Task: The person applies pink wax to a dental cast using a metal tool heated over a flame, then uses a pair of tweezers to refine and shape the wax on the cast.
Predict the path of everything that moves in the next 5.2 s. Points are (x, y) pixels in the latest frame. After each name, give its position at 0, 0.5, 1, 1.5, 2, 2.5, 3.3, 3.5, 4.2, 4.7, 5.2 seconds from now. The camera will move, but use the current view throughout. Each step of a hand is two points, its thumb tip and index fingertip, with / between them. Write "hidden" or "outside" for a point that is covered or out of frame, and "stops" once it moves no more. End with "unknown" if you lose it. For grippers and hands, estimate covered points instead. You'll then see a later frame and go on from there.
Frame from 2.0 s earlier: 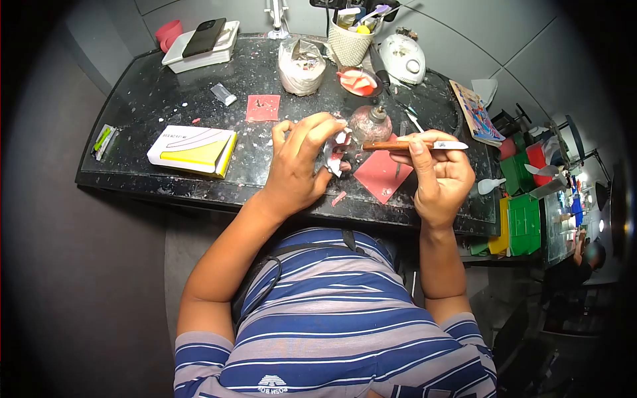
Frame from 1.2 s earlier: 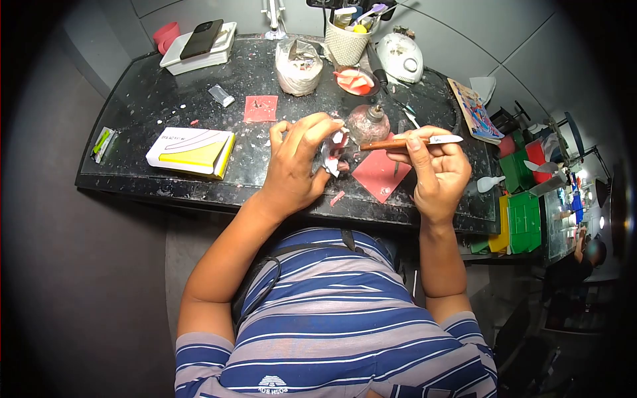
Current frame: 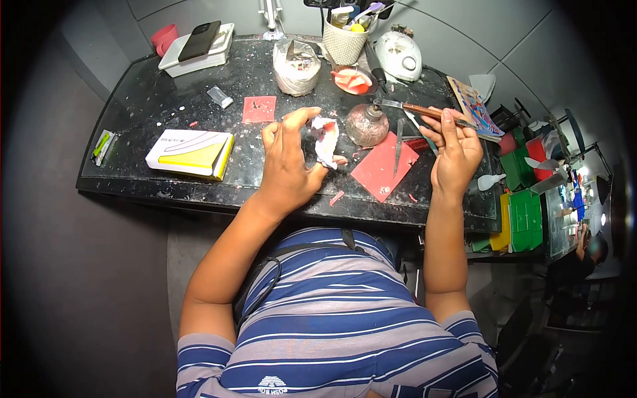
wooden-handled wax knife: (426, 111) (395, 141) (394, 139) (395, 139) (394, 142) (394, 144) (399, 146) (398, 145) (426, 112) (427, 111) (417, 157)
left hand: (342, 160)/(313, 110) (340, 160)/(323, 113) (337, 161)/(326, 114) (337, 160)/(328, 116) (337, 160)/(329, 116) (333, 160)/(324, 116) (331, 159)/(324, 117) (331, 159)/(325, 117) (344, 164)/(319, 118) (337, 160)/(320, 118) (339, 163)/(324, 120)
right hand: (448, 114)/(444, 109) (402, 139)/(404, 131) (398, 139)/(403, 131) (403, 138)/(404, 129) (403, 142)/(406, 132) (404, 143)/(405, 133) (410, 144)/(410, 132) (410, 142)/(410, 131) (449, 114)/(446, 110) (450, 113)/(447, 110) (432, 139)/(428, 138)

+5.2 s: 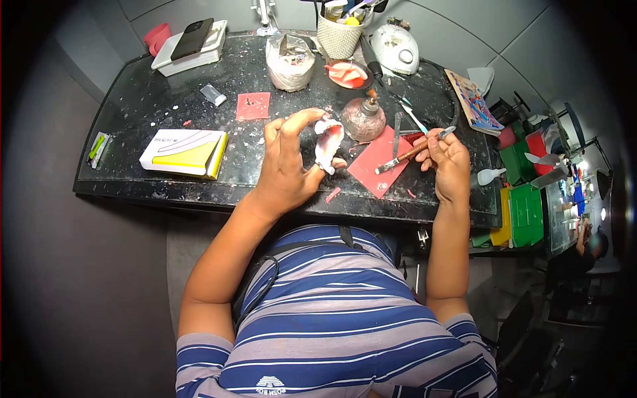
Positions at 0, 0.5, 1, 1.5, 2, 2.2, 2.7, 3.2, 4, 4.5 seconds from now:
white dental cast with pink wax: (328, 144) (329, 147) (346, 172) (350, 178) (350, 178) (350, 178) (325, 145) (311, 134) (318, 139) (317, 138)
wooden-handled wax knife: (415, 151) (412, 152) (412, 151) (413, 151) (413, 152) (412, 151) (436, 110) (430, 100) (385, 139) (390, 129)
left hand: (335, 159)/(317, 115) (337, 162)/(320, 116) (343, 183)/(344, 136) (339, 190)/(350, 146) (342, 192)/(347, 144) (343, 192)/(349, 144) (329, 157)/(312, 120) (322, 145)/(296, 108) (325, 149)/(308, 116) (328, 151)/(304, 113)
right hand: (431, 134)/(426, 132) (426, 136)/(422, 136) (425, 135)/(421, 136) (428, 134)/(424, 136) (427, 135)/(422, 136) (426, 135)/(422, 136) (456, 111)/(454, 109) (451, 100)/(453, 96) (392, 138)/(400, 124) (400, 130)/(406, 115)

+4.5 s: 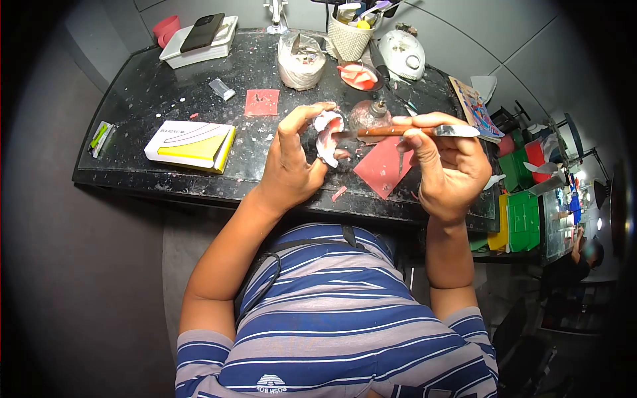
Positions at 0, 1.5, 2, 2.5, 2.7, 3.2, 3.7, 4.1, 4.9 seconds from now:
white dental cast with pink wax: (328, 136) (319, 127) (321, 126) (322, 129) (325, 132) (326, 134) stops
wooden-handled wax knife: (402, 130) (429, 107) (427, 111) (425, 115) (409, 129) (397, 130) (397, 127) (393, 138) (396, 130)
left hand: (337, 150)/(318, 110) (344, 153)/(298, 102) (346, 155)/(300, 99) (340, 154)/(301, 102) (340, 154)/(304, 106) (344, 156)/(307, 109) (335, 154)/(310, 111) (341, 154)/(310, 111) (335, 152)/(316, 115)
right hand: (412, 132)/(418, 118) (453, 109)/(448, 106) unknown

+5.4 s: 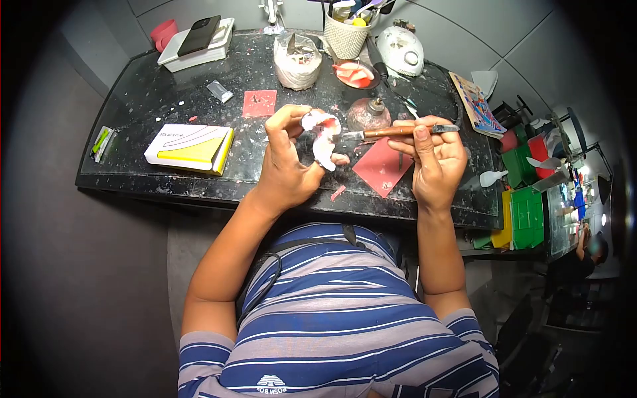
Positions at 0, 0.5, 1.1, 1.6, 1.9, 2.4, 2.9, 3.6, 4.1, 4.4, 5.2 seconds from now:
wooden-handled wax knife: (394, 131) (401, 137) (397, 142) (397, 148) (395, 157) (396, 153) (401, 138) (397, 149) (399, 145) (398, 144) (398, 151)
left hand: (339, 156)/(306, 110) (335, 153)/(304, 107) (342, 157)/(301, 107) (341, 160)/(301, 106) (344, 158)/(300, 107) (346, 159)/(299, 107) (344, 161)/(303, 107) (343, 162)/(303, 106) (342, 159)/(306, 109) (335, 154)/(311, 112) (329, 156)/(323, 121)
right hand: (421, 125)/(417, 120) (426, 135)/(426, 127) (424, 141)/(427, 131) (421, 150)/(426, 137) (418, 167)/(426, 153) (420, 160)/(428, 147) (429, 139)/(427, 132) (425, 147)/(422, 140) (422, 147)/(421, 137) (422, 142)/(423, 136) (414, 151)/(417, 141)

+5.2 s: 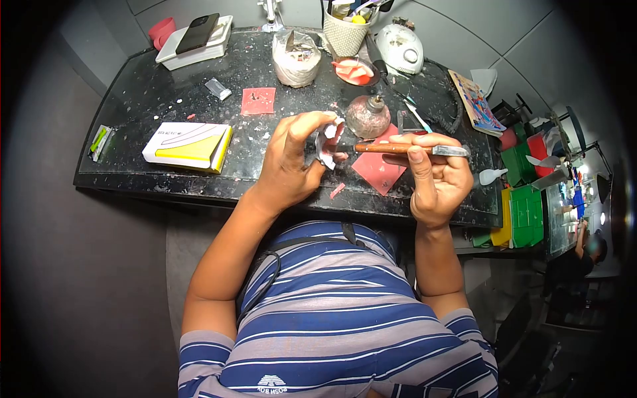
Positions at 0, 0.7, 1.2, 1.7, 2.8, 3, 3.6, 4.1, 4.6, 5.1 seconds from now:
white dental cast with pink wax: (329, 141) (348, 168) (350, 172) (351, 172) (326, 137) (328, 138) stops
wooden-handled wax knife: (398, 148) (427, 162) (423, 162) (424, 161) (437, 105) (415, 140) (389, 153) (394, 149) (402, 142) (397, 137)
left hand: (328, 153)/(323, 118) (345, 185)/(350, 136) (356, 197)/(354, 141) (357, 196)/(355, 140) (336, 154)/(317, 112) (332, 149)/(320, 113) (325, 149)/(323, 113) (324, 149)/(323, 113) (334, 152)/(322, 112) (330, 150)/(323, 113)
right hand: (414, 148)/(417, 138) (447, 150)/(442, 147) (440, 149)/(434, 148) (441, 149)/(435, 148) (455, 106)/(456, 100) (432, 141)/(438, 128) (389, 158)/(395, 142) (404, 148)/(403, 137) (414, 141)/(415, 126) (408, 134)/(411, 123)

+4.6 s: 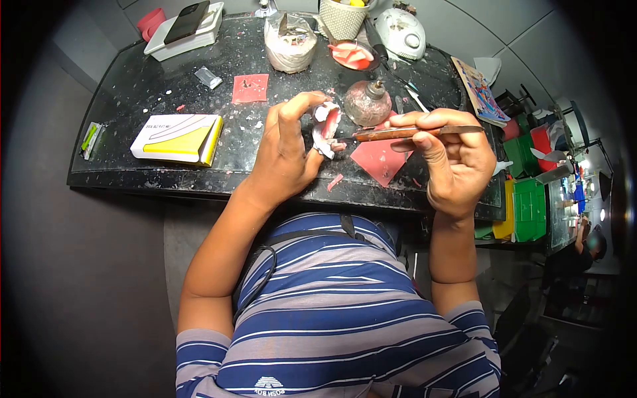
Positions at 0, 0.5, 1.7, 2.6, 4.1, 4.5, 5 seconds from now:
white dental cast with pink wax: (326, 129) (328, 129) (329, 133) (321, 113) (291, 120) (278, 122) (270, 120)
wooden-handled wax knife: (406, 132) (400, 127) (392, 136) (433, 93) stops
left hand: (331, 141)/(317, 99) (327, 139)/(319, 100) (317, 143)/(336, 104) (345, 148)/(311, 84) (248, 89)/(310, 107) (237, 89)/(296, 99) (230, 85)/(293, 104)
right hand: (419, 132)/(420, 116) (412, 124)/(415, 111) (393, 135)/(403, 122) (456, 97)/(452, 93) (454, 99)/(450, 97) unknown

